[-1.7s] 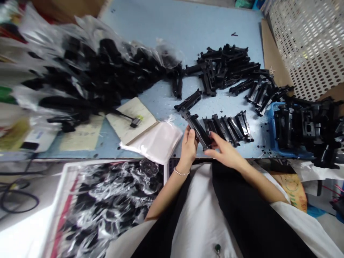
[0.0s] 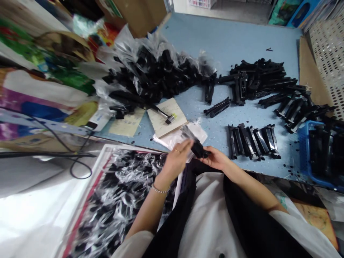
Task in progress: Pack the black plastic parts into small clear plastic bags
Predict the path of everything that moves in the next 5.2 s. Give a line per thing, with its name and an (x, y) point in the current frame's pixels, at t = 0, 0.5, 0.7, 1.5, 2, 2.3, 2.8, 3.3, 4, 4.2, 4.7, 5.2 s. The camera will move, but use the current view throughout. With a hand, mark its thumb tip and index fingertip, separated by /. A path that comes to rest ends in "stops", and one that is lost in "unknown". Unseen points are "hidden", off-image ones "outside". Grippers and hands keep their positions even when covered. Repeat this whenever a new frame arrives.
black plastic part: (195, 145) (199, 75) (206, 35) hidden hidden hidden hidden hidden hidden hidden hidden hidden
small clear plastic bag: (189, 137) (193, 64) (201, 21) hidden hidden hidden hidden hidden hidden hidden hidden hidden
black plastic part: (233, 142) (233, 141) (233, 141) (233, 140) (219, 138) (197, 149) (205, 123) (192, 60) hidden hidden hidden hidden
small clear plastic bag: hidden hidden hidden (190, 139) (188, 142) (189, 142) (202, 117) (188, 51) hidden hidden hidden hidden
black plastic part: hidden hidden hidden hidden (247, 138) (247, 138) (247, 138) (247, 138) (238, 138) (216, 143) (191, 152) (211, 132)
small clear plastic bag: hidden hidden hidden hidden hidden hidden hidden hidden (191, 140) (188, 141) (186, 143) (208, 127)
left hand: (184, 152)/(194, 140) (207, 100)/(212, 94) (208, 66)/(210, 61) (189, 146)/(187, 149) (183, 139)/(180, 139) (176, 139)/(183, 133) (210, 149)/(218, 135) (194, 65)/(198, 61) (190, 145)/(187, 148) (187, 138)/(183, 140) (174, 136)/(178, 135) (207, 153)/(212, 139)
right hand: (201, 148)/(200, 150) (214, 130)/(216, 117) (223, 137)/(222, 132) (239, 144)/(233, 140) (224, 149)/(220, 139) (203, 158)/(201, 155) (209, 137)/(209, 128) (234, 136)/(232, 131) (241, 144)/(241, 143) (221, 146)/(219, 148) (201, 159)/(199, 156) (213, 141)/(218, 136)

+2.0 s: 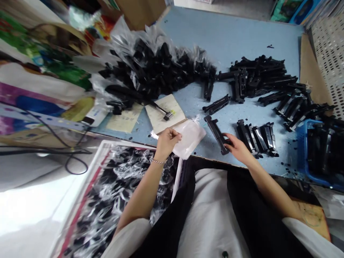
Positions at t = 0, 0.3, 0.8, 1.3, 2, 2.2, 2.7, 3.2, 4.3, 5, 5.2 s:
black plastic part: (217, 135) (195, 146) (203, 120) (191, 55) hidden hidden hidden hidden hidden hidden hidden
small clear plastic bag: (187, 138) (187, 139) (200, 113) (187, 45) hidden hidden hidden hidden hidden hidden hidden
black plastic part: (246, 137) (246, 137) (246, 137) (246, 137) (237, 135) (215, 140) (189, 149) (209, 129) hidden hidden hidden
small clear plastic bag: hidden hidden hidden hidden (189, 137) (187, 138) (185, 140) (207, 123) hidden hidden hidden
black plastic part: (208, 87) (208, 87) (208, 87) (208, 87) (208, 87) (208, 87) (208, 87) (208, 87) (208, 88) (235, 91) (240, 95)
black plastic part: (217, 105) (217, 105) (217, 105) (217, 105) (217, 105) (217, 105) (217, 105) (217, 105) (217, 104) (245, 98) (252, 98)
left hand: (181, 135)/(178, 136) (174, 136)/(181, 129) (208, 145)/(216, 132) (193, 60)/(197, 56) (188, 142)/(185, 144) (185, 134)/(181, 137) (172, 133)/(176, 132) (205, 149)/(210, 136) (200, 84)/(200, 82) (240, 104)/(241, 101) (239, 107)/(243, 98)
right hand: (222, 146)/(218, 136) (201, 154)/(199, 152) (207, 134)/(207, 124) (232, 133)/(230, 128) (239, 141)/(240, 141) (219, 143)/(217, 145) (199, 156)/(197, 153) (211, 138)/(216, 133) (212, 107)/(210, 100) (248, 110)/(240, 108) (256, 109)/(249, 103)

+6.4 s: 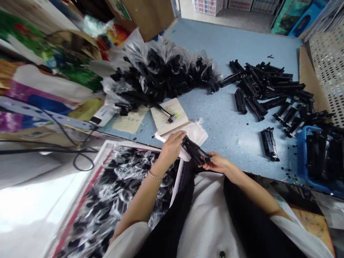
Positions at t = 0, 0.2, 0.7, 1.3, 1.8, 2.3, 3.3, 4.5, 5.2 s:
black plastic part: (195, 150) (203, 140) (220, 131) (201, 72) (192, 64) hidden hidden hidden hidden
small clear plastic bag: (188, 142) (197, 131) (215, 122) (196, 58) (188, 56) hidden hidden hidden hidden
black plastic part: (269, 144) (269, 144) (269, 144) (269, 144) (268, 142) (246, 138) (210, 144) (224, 130) (209, 50)
small clear plastic bag: hidden hidden hidden hidden hidden (190, 140) (187, 140) (216, 116) (209, 38)
left hand: (179, 142)/(188, 134) (192, 149)/(199, 141) (206, 137)/(217, 124) (208, 88)/(210, 83) (195, 79)/(195, 71) (189, 141)/(188, 144) (186, 135)/(183, 135) (208, 138)/(213, 127) (205, 70)/(208, 66)
right hand: (200, 158)/(201, 159) (206, 148)/(206, 148) (221, 139)/(220, 141) (225, 128)/(224, 121) (264, 138)/(265, 134) (253, 147)/(247, 145) (209, 152)/(210, 153) (224, 134)/(223, 134) (227, 126)/(222, 125)

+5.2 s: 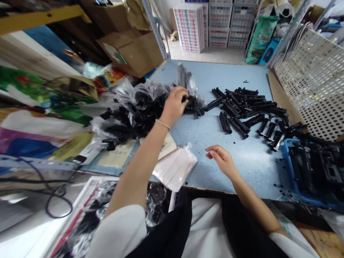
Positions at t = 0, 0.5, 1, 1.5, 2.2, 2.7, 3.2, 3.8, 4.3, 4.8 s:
black plastic part: (225, 123) (225, 123) (219, 133) (233, 152) (232, 170) (240, 171) (240, 171) (240, 171) hidden hidden
black plastic part: (239, 128) (239, 128) (239, 128) (239, 128) (238, 125) (232, 147) (226, 146) (225, 169) hidden hidden
black plastic part: (186, 90) (176, 92) hidden hidden hidden hidden hidden hidden hidden hidden
small clear plastic bag: (185, 80) (173, 87) hidden hidden hidden hidden hidden hidden hidden hidden
black plastic part: (254, 120) (254, 120) (254, 120) (254, 120) (254, 120) (254, 120) (254, 120) (246, 128) (233, 151) (221, 144)
left hand: (186, 103)/(188, 99) (182, 99)/(179, 88) (219, 129)/(220, 132) (233, 151)/(231, 148) (228, 164)/(227, 157) (233, 145)/(232, 137) (226, 142)/(224, 137) (229, 146)/(232, 143) (237, 150)/(236, 152) (225, 140)/(219, 137)
right hand: (210, 151)/(206, 150) (227, 144)/(225, 142) (224, 140)/(223, 135) (241, 140)/(237, 150) (243, 128)/(243, 125) (240, 140)/(239, 138) (225, 160)/(228, 164) (252, 133)/(250, 125) (239, 140)/(239, 141) (220, 164)/(222, 165)

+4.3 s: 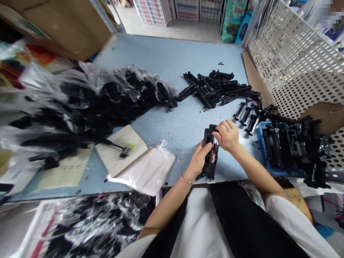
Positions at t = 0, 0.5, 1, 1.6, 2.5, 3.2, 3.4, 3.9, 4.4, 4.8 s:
black plastic part: (209, 143) (195, 137) (193, 162) hidden hidden hidden hidden hidden hidden hidden
black plastic part: (188, 92) (188, 92) (184, 93) (187, 130) (190, 145) (183, 155) (183, 155) hidden hidden hidden
black plastic part: (240, 111) (240, 111) (240, 111) (240, 111) (240, 111) (203, 130) (196, 139) (193, 143) (189, 155) (186, 164)
left hand: (212, 142)/(213, 144) (198, 133)/(194, 130) (192, 152)/(191, 145) (175, 132)/(187, 130) (192, 138)/(187, 135) (194, 142)/(197, 135) (202, 142)/(203, 137) (197, 139)/(200, 139) unknown
right hand: (213, 132)/(215, 131) (197, 159)/(201, 158) (188, 96)/(180, 89) (197, 133)/(190, 131) (192, 169)/(197, 163) (217, 136)/(212, 130) (210, 146)/(206, 143) (204, 148)/(204, 149) (205, 162)/(203, 153) (214, 156)/(206, 147)

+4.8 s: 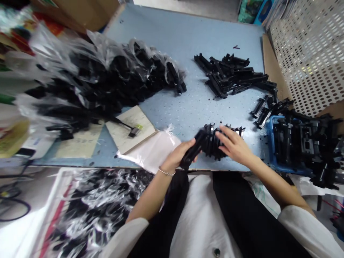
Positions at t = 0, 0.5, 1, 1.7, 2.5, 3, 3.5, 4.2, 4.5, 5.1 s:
black plastic part: (193, 149) (190, 138) (162, 136) (163, 129) (119, 57) hidden hidden hidden hidden hidden
small clear plastic bag: hidden (162, 147) (156, 153) (161, 122) (117, 41) hidden hidden hidden hidden hidden
black plastic part: hidden (201, 140) (201, 140) (201, 140) (201, 140) (190, 140) (182, 156) (191, 144) (185, 143) (179, 128)
small clear plastic bag: hidden hidden hidden hidden hidden (162, 151) (162, 150) (170, 132) (181, 132) (181, 121)
left hand: (197, 138)/(202, 152) (166, 153)/(165, 155) (151, 152)/(156, 149) (174, 155)/(181, 142) (139, 84)/(134, 66) (160, 152)/(158, 155) (160, 149)/(161, 148) (172, 152)/(173, 139) (181, 150)/(184, 140) (194, 151)/(198, 139)
right hand: (221, 146)/(214, 136) (197, 156)/(198, 147) (171, 151)/(171, 149) (171, 153)/(171, 137) (212, 138)/(207, 137) (200, 132)/(198, 131) (186, 162)/(188, 162) (193, 149)/(189, 150) (195, 145)/(194, 146) (196, 137)/(195, 134)

